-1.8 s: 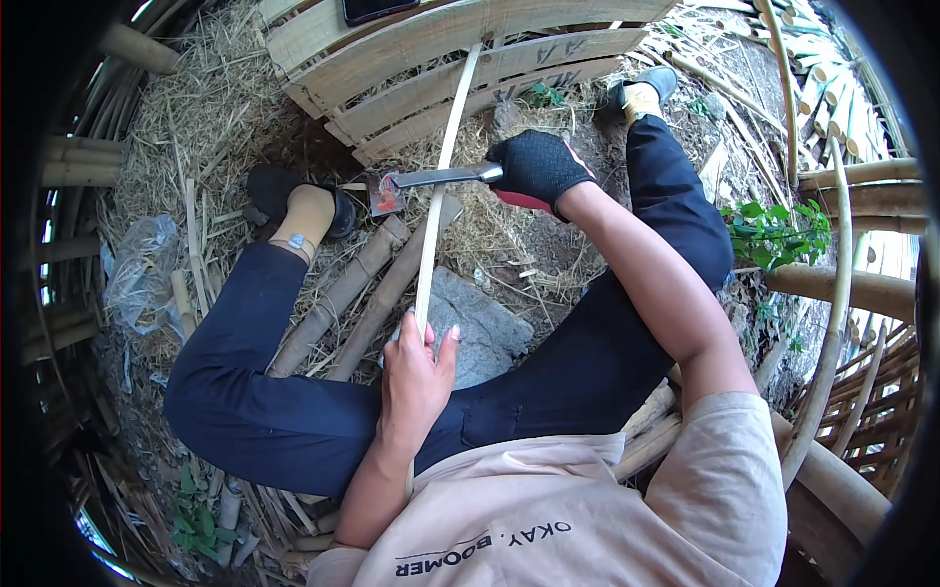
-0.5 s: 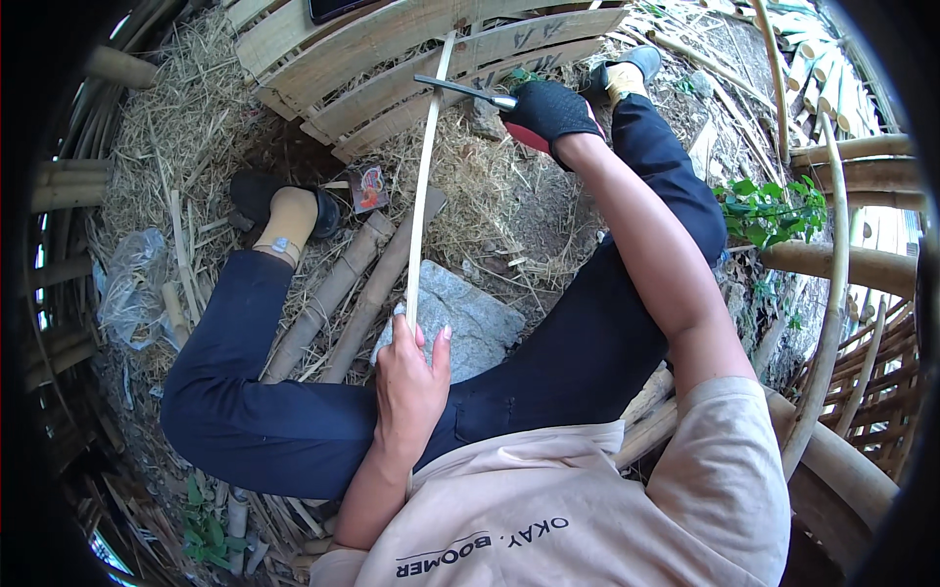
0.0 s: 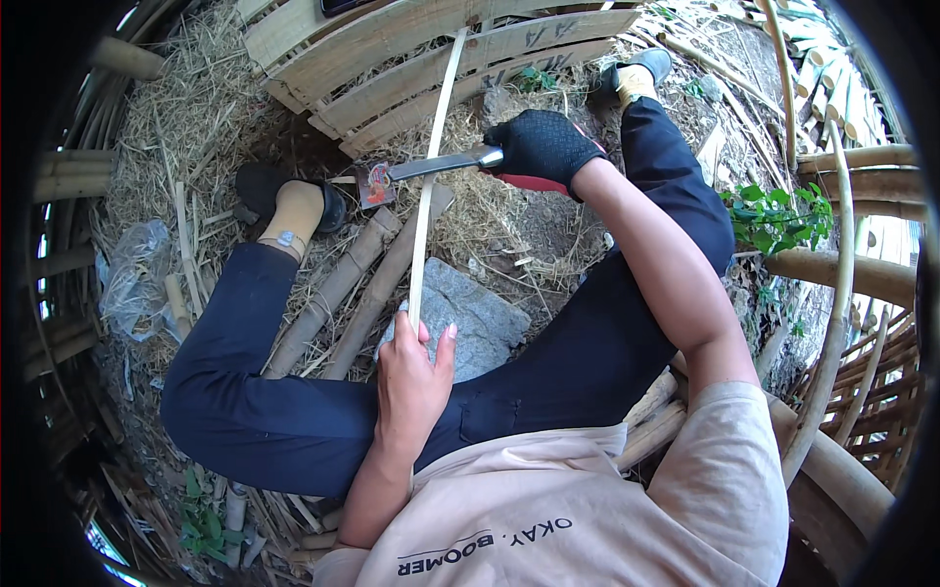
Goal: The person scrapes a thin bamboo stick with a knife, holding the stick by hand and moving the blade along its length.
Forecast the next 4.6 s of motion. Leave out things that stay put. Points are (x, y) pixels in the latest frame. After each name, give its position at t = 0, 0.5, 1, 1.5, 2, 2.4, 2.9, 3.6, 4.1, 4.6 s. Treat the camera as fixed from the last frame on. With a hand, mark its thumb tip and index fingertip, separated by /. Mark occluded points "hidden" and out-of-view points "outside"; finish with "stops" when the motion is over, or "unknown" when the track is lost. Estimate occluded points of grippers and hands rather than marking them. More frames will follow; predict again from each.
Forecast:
steel knife: (461, 160) (462, 125) (478, 100) (497, 79) (481, 123) (515, 85) (474, 124) (486, 102) (495, 99) (479, 105)
right hand: (487, 166)/(497, 152) (488, 135)/(487, 127) (506, 113)/(505, 106) (517, 102)/(526, 93) (503, 135)/(505, 127) (525, 107)/(533, 100) (496, 136)/(498, 128) (510, 116)/(513, 108) (508, 112)/(515, 101) (508, 117)/(506, 109)

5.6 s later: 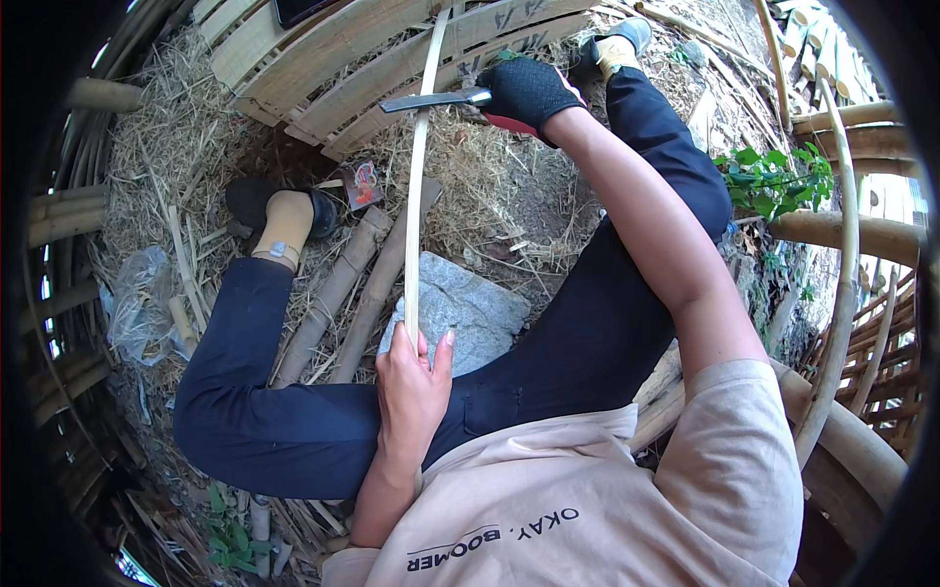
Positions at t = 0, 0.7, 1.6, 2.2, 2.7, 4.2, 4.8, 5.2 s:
steel knife: (460, 97) (464, 107) (469, 97) (452, 125) (465, 107) (461, 110) (468, 88) (498, 68)
right hand: (482, 103)/(484, 94) (472, 121)/(486, 109) (484, 111)/(492, 103) (469, 133)/(477, 125) (473, 121)/(486, 111) (466, 123)/(480, 113) (502, 98)/(497, 92) (515, 82)/(523, 73)

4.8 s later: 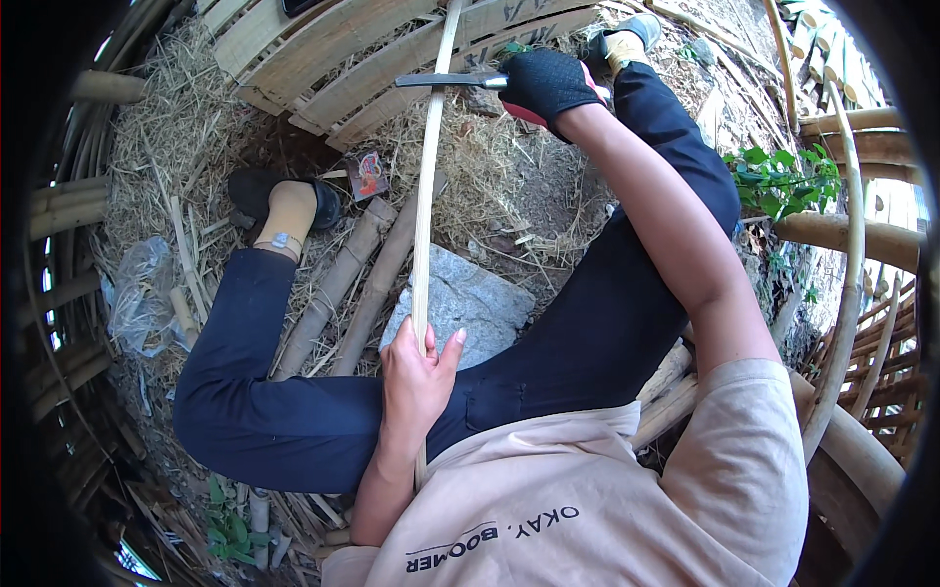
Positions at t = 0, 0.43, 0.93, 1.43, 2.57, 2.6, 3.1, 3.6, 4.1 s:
thin bamboo stick: (425, 217) (425, 213) (420, 220) (415, 221) (402, 214) (402, 214) (403, 223) stops
steel knife: (476, 79) (506, 59) (476, 76) (514, 50) (461, 91) (463, 90) (444, 130) (455, 91) (457, 100)
right hand: (510, 89)/(505, 84) (524, 74)/(532, 65) (497, 98)/(500, 92) (528, 69)/(534, 64) (491, 103)/(494, 95) (492, 103)/(495, 96) (472, 138)/(474, 133) (484, 104)/(483, 99) (484, 114)/(483, 109)

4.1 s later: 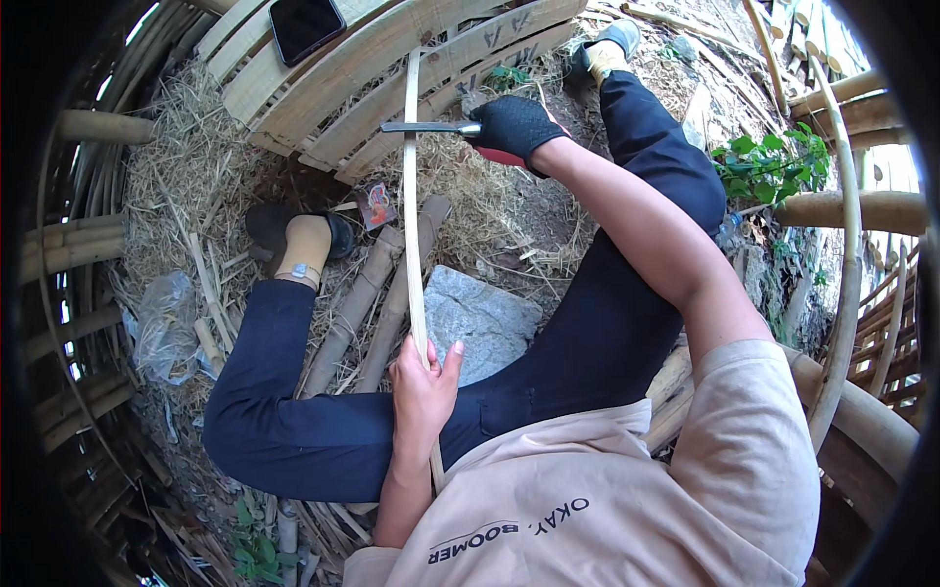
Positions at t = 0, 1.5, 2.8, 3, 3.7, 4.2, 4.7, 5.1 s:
thin bamboo stick: (413, 247) (415, 242) (429, 242) stops
steel knife: (452, 128) (473, 96) (458, 146) (454, 169) (459, 126) (491, 73) (451, 172) (450, 162)
left hand: (459, 343)/(432, 356) (461, 349)/(434, 358) (472, 354)/(444, 368) stops
right hand: (478, 138)/(478, 134) (499, 108)/(501, 105) (482, 150)/(486, 141) (485, 167)/(484, 161) (491, 126)/(493, 123) (517, 84)/(515, 78) (485, 170)/(484, 165) (488, 152)/(485, 149)

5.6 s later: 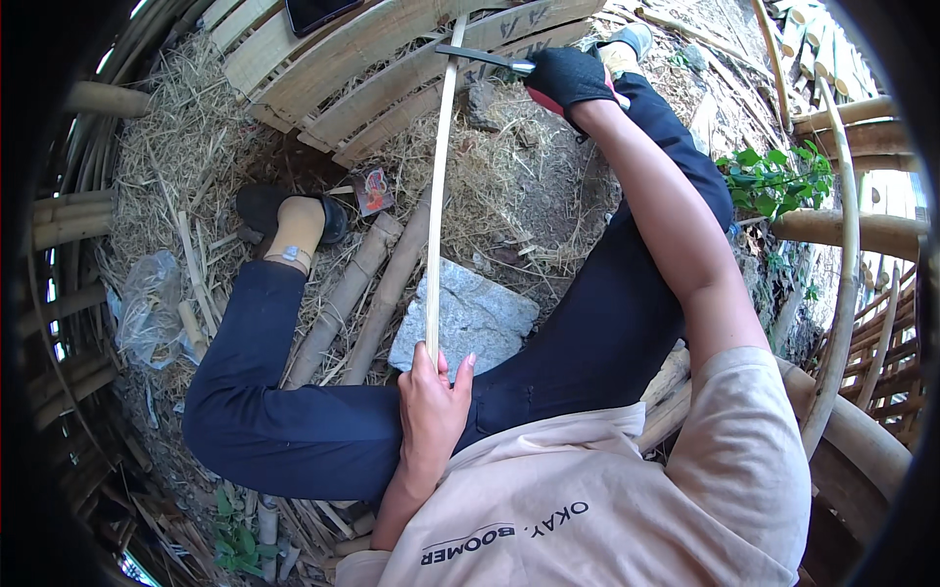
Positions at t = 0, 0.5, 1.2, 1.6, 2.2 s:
steel knife: (505, 62) (462, 144) (462, 97) (505, 58) (465, 106)
left hand: (472, 358)/(443, 366) (472, 354)/(442, 363) (472, 364)/(441, 370) (476, 380)/(446, 392) (474, 373)/(445, 384)
right hand: (527, 79)/(529, 73) (486, 148)/(490, 141) (497, 103)/(494, 96) (526, 72)/(526, 67) (496, 114)/(494, 107)

